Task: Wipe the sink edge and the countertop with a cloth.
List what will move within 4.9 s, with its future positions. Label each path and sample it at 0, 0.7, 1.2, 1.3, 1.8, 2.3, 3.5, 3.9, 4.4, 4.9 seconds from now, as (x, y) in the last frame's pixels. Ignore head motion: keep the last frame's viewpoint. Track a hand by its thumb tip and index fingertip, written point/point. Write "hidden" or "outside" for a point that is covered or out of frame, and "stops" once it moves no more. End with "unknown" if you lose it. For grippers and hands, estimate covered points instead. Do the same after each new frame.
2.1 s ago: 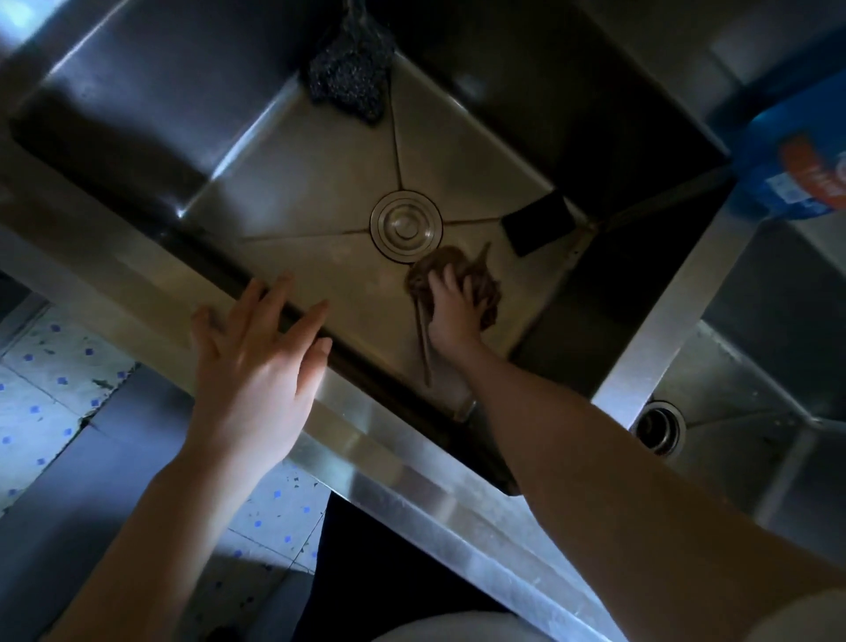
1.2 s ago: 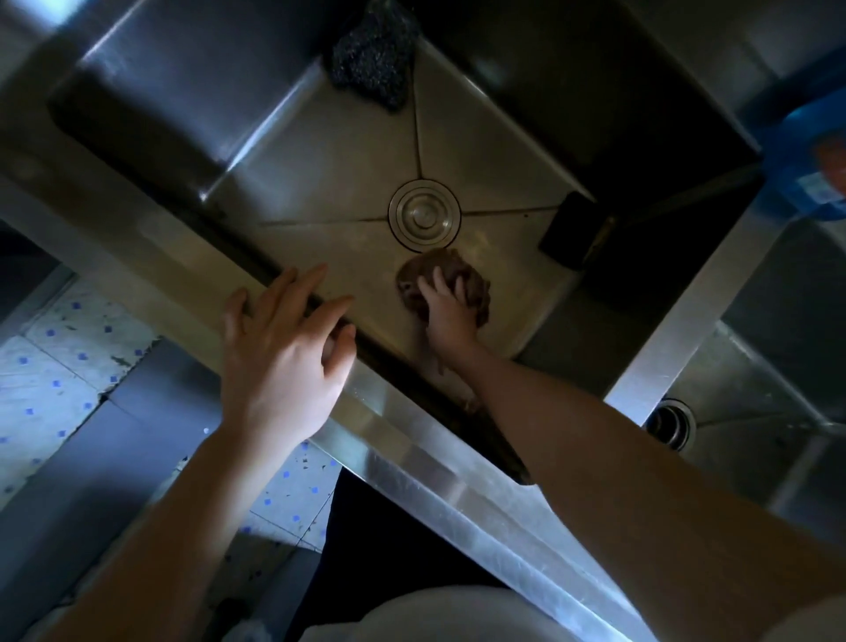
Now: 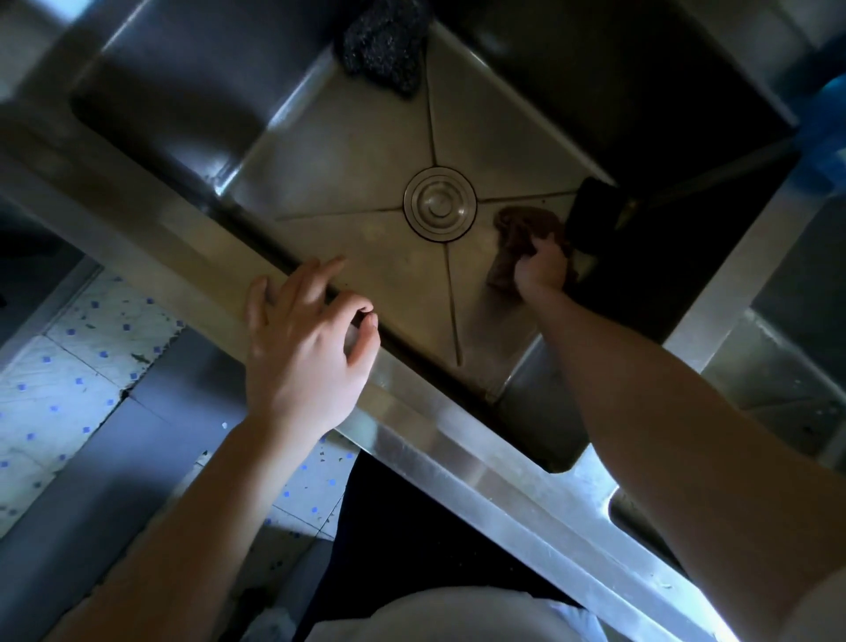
brown cloth: (526, 244) (504, 322) (480, 354) (479, 353) (497, 295) (442, 294) (487, 250) (465, 289) (474, 275) (379, 280)
left hand: (363, 311)/(359, 313) (360, 312)/(353, 314) (357, 315)/(351, 314) (357, 315)/(351, 314) (362, 314)/(358, 311) (360, 312)/(354, 312) (359, 315)/(353, 312) (354, 315)/(349, 312) (322, 318)/(332, 301) (164, 192)/(171, 180)
right hand: (528, 254)/(529, 237) (511, 333)/(510, 314) (484, 365)/(473, 368) (486, 366)/(474, 368) (519, 296)/(505, 273) (451, 339)/(413, 291) (470, 268)/(466, 230) (458, 320)/(446, 273) (474, 288)/(474, 254) (387, 307)/(352, 289)

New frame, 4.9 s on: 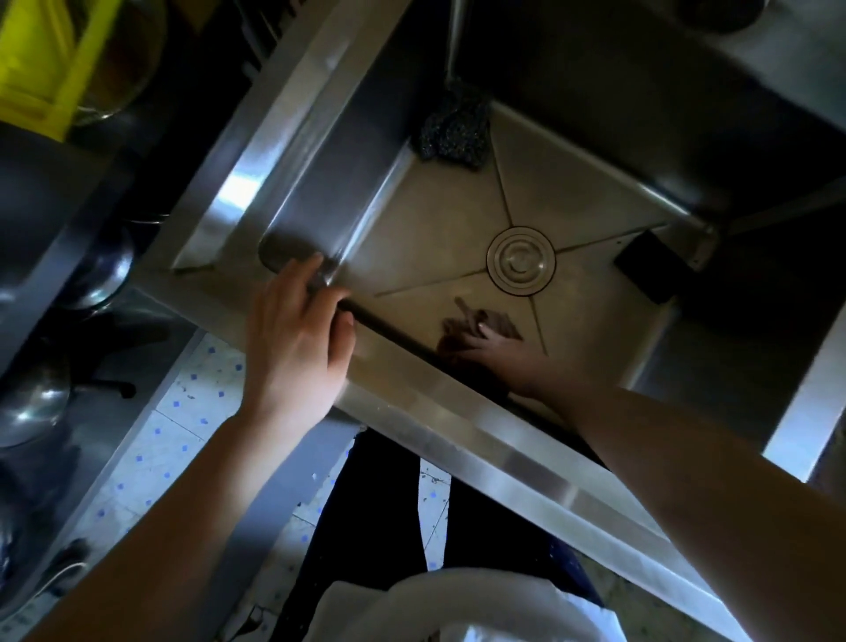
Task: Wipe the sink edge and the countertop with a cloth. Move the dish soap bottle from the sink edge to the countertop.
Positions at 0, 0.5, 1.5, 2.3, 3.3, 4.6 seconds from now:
brown cloth: (476, 339) (396, 301) (446, 258) (505, 347) outside hidden
left hand: (338, 315)/(336, 302) (277, 248)/(274, 221) (308, 174)/(313, 163) (400, 240)/(394, 229) outside unknown
right hand: (487, 363)/(452, 350) (397, 323)/(374, 306) (454, 271)/(450, 255) (525, 368)/(515, 353) outside unknown

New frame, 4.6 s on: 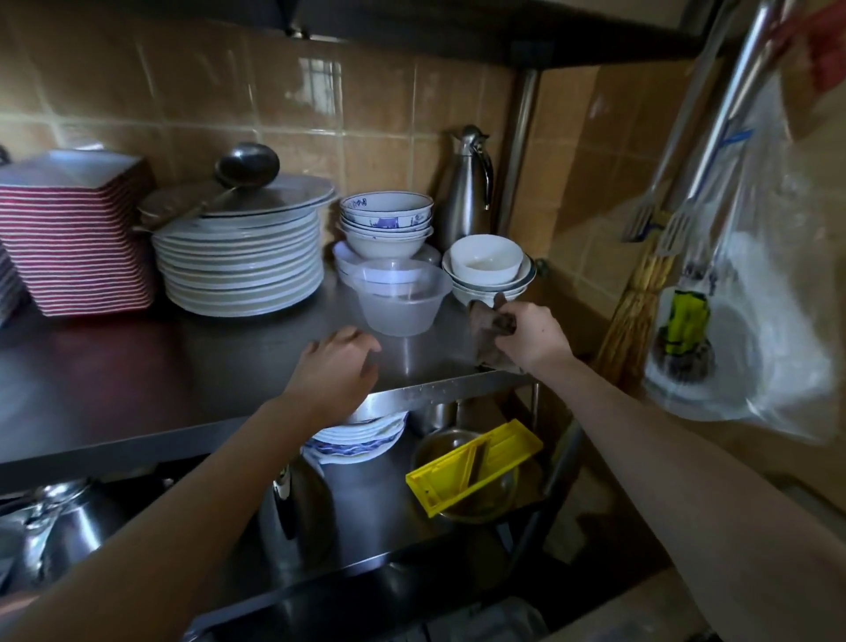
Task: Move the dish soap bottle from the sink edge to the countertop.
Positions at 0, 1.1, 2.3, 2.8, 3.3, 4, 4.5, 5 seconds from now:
left hand: (370, 360)/(378, 344) (546, 426)/(551, 410) outside outside outside outside unknown
right hand: (503, 337)/(496, 328) (671, 465)/(657, 431) unknown

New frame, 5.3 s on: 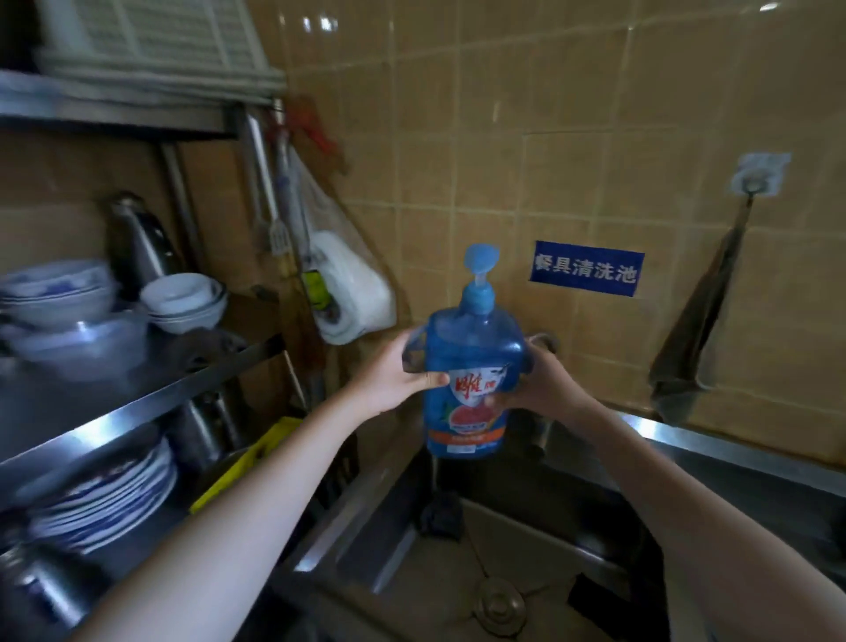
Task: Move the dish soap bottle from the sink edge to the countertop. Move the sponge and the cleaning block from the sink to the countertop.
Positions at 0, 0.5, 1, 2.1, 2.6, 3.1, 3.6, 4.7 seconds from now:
blue dish soap pump bottle: (472, 377) (232, 385) (87, 343) (67, 337) stops
left hand: (451, 375)/(435, 324) (190, 384)/(169, 330) (53, 346)/(11, 305) (3, 391)/outside (123, 491)/(116, 461) (320, 469)/(321, 444) (415, 484)/(417, 468) (457, 521)/(445, 495)
right hand: (488, 405)/(487, 349) (253, 409)/(240, 353) (91, 350)/(94, 314) (144, 361)/(128, 326) (282, 444)/(267, 413) (422, 474)/(413, 442) (490, 510)/(481, 483) (497, 554)/(495, 539)

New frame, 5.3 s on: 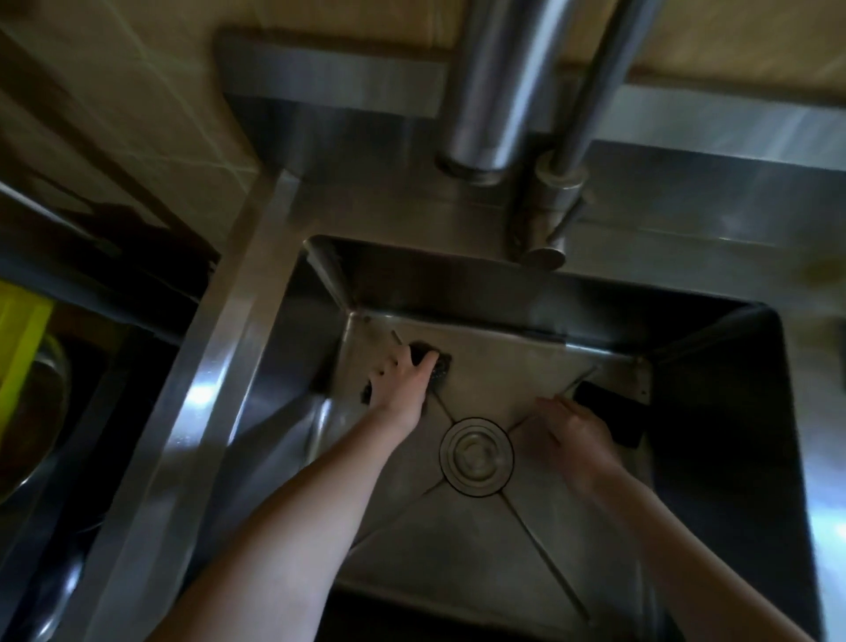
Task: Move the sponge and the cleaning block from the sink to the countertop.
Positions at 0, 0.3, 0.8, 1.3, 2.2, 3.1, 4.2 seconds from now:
steel wool scouring sponge: (408, 372) (452, 376) (489, 384) (479, 394) outside hidden hidden
black rectangular cleaning block: (612, 413) (612, 413) (606, 417) (578, 436) outside hidden hidden
left hand: (416, 388)/(429, 349) (462, 391)/(477, 355) (498, 399)/(512, 367) (489, 416)/(503, 379) outside unknown
right hand: (539, 435)/(534, 401) (585, 436)/(583, 403) (601, 437)/(599, 385) (562, 461)/(578, 411) outside/(251, 555) unknown

